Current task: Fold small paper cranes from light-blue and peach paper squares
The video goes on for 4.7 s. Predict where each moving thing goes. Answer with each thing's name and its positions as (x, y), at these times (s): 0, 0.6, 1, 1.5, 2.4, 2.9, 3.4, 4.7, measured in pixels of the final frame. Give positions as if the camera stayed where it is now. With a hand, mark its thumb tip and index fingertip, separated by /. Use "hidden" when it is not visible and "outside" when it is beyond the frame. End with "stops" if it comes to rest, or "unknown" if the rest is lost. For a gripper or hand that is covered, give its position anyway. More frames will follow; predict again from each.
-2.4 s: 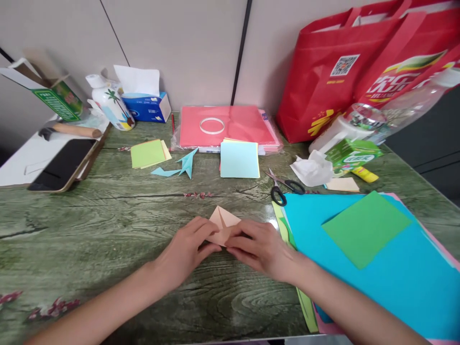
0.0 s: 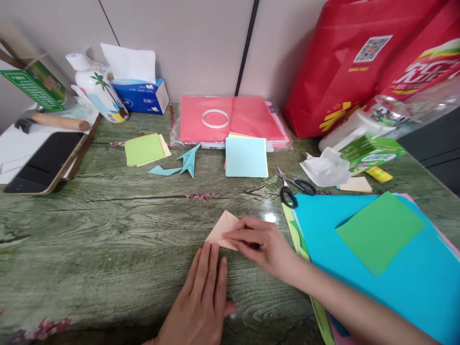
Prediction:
peach folded origami paper: (226, 232) (225, 232) (225, 231) (225, 231) (225, 232) (224, 232) (229, 235) (229, 256)
left hand: (232, 298)/(226, 261) (237, 301)/(226, 259) (236, 303)/(226, 260) (236, 300)/(227, 260) (237, 275)/(228, 248) (246, 295)/(230, 248) (254, 326)/(243, 248) (215, 300)/(226, 250)
right hand: (234, 242)/(221, 237) (235, 240)/(225, 237) (239, 236)/(229, 234) (239, 237)/(225, 233) (237, 240)/(231, 239) (239, 249)/(237, 251) (256, 258)/(257, 263) (235, 242)/(224, 238)

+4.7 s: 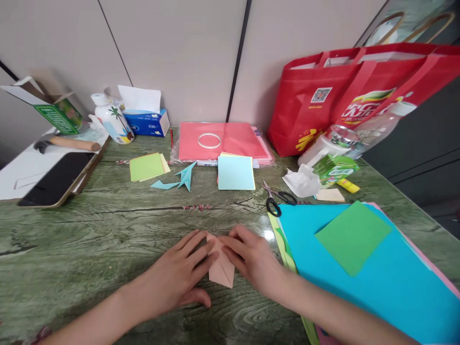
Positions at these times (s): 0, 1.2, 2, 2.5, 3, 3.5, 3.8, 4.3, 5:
left hand: (208, 305)/(220, 256) (209, 308)/(219, 270) (210, 302)/(221, 270) (211, 303)/(222, 269) (211, 302)/(221, 270) (212, 300)/(221, 268) (212, 300)/(222, 267) (211, 297)/(222, 269) (207, 294)/(220, 267)
right hand: (227, 248)/(217, 245) (231, 257)/(212, 245) (226, 261)/(210, 251) (230, 259)/(215, 254) (228, 261)/(211, 254) (229, 257)/(217, 252) (231, 252)/(222, 253) (230, 253)/(217, 249) (228, 256)/(220, 260)

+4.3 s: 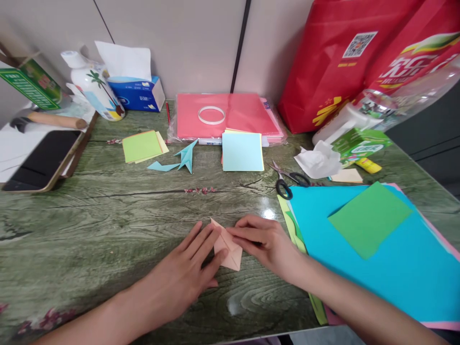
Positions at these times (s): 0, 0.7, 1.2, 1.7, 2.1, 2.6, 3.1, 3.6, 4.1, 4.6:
left hand: (216, 279)/(227, 252) (212, 276)/(226, 251) (211, 277)/(227, 252) (212, 278)/(226, 249) (214, 279)/(227, 249) (220, 279)/(226, 243) (219, 302)/(227, 247) (223, 305)/(228, 247) (222, 304)/(230, 250) (218, 304)/(233, 250)
right hand: (236, 238)/(222, 234) (234, 241)/(226, 244) (245, 247)/(227, 242) (247, 257)/(227, 244) (244, 261)/(234, 253) (238, 260)/(229, 253) (235, 247)/(227, 245) (233, 244)/(212, 224) (230, 245)/(211, 221) (244, 232)/(221, 230)

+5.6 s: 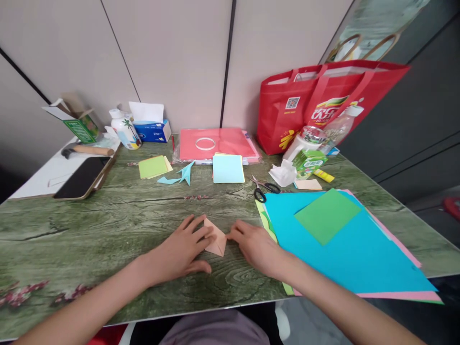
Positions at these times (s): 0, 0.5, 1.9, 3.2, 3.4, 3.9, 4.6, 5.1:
peach folded origami paper: (216, 238) (215, 232) (210, 220) (210, 222) (211, 225) (211, 231) (213, 234) (208, 226)
left hand: (212, 270)/(220, 240) (203, 237)/(206, 225) (206, 217)/(205, 215) (208, 218)/(210, 214) (207, 217)/(208, 217) (209, 220)/(209, 223) (212, 222)/(211, 227) (207, 216)/(205, 220)
right hand: (240, 240)/(230, 240) (221, 247)/(216, 219) (214, 217)/(215, 213) (215, 217)/(214, 217) (215, 217)/(213, 215) (213, 221)/(214, 223) (214, 223)/(218, 226) (210, 218)/(215, 222)

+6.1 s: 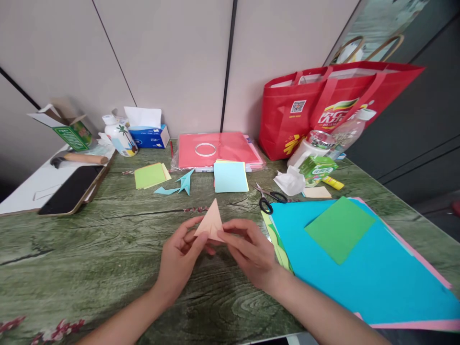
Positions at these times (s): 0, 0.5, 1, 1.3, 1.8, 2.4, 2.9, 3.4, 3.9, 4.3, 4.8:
peach folded origami paper: (212, 224) (217, 229) (214, 235) (215, 237) (204, 229) (204, 237) (202, 240) (202, 243) (207, 247) (210, 250) (216, 240)
left hand: (207, 233)/(205, 219) (214, 237)/(209, 230) (215, 241)/(217, 240) (213, 245)/(216, 247) (209, 233)/(209, 236) (211, 237)/(212, 236) (207, 239)/(207, 237) (207, 241)/(204, 238) (212, 243)/(208, 244) (218, 248)/(214, 234) (219, 239)/(213, 245)
right hand: (233, 238)/(217, 235) (224, 233)/(225, 233) (223, 240)/(224, 230) (222, 244)/(218, 240) (217, 240)/(215, 236) (216, 242)/(219, 240) (223, 245)/(214, 248) (220, 246)/(216, 248) (217, 236)/(217, 244) (214, 245)/(219, 254) (218, 234)/(221, 244)

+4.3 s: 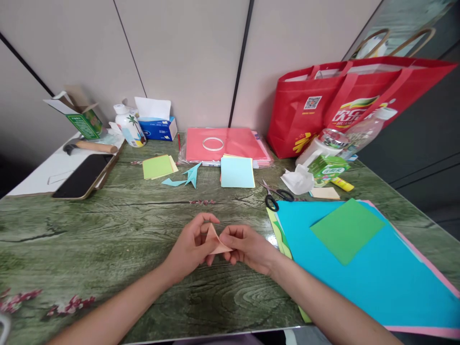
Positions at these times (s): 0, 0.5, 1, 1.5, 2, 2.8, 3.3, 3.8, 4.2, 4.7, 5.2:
peach folded origami paper: (216, 241) (221, 231) (221, 235) (216, 226) (220, 225) (222, 224) (223, 223) (225, 227) (224, 228) (224, 235) (220, 234)
left hand: (224, 239)/(219, 226) (224, 230)/(218, 236) (224, 234)/(217, 241) (219, 228)/(212, 235) (224, 233)/(214, 242) (222, 226)/(223, 240) (225, 231)/(220, 242) (227, 234)/(221, 241) (223, 229)/(223, 236) (226, 231)/(223, 238) (224, 232)/(221, 234)
right hand: (219, 236)/(223, 245) (224, 226)/(226, 236) (222, 229)/(226, 238) (224, 222)/(233, 241) (223, 227)/(234, 228) (227, 229)/(225, 228) (228, 229)/(224, 227) (229, 230)/(226, 231) (227, 230)/(230, 224) (224, 231)/(229, 220) (223, 233)/(223, 233)

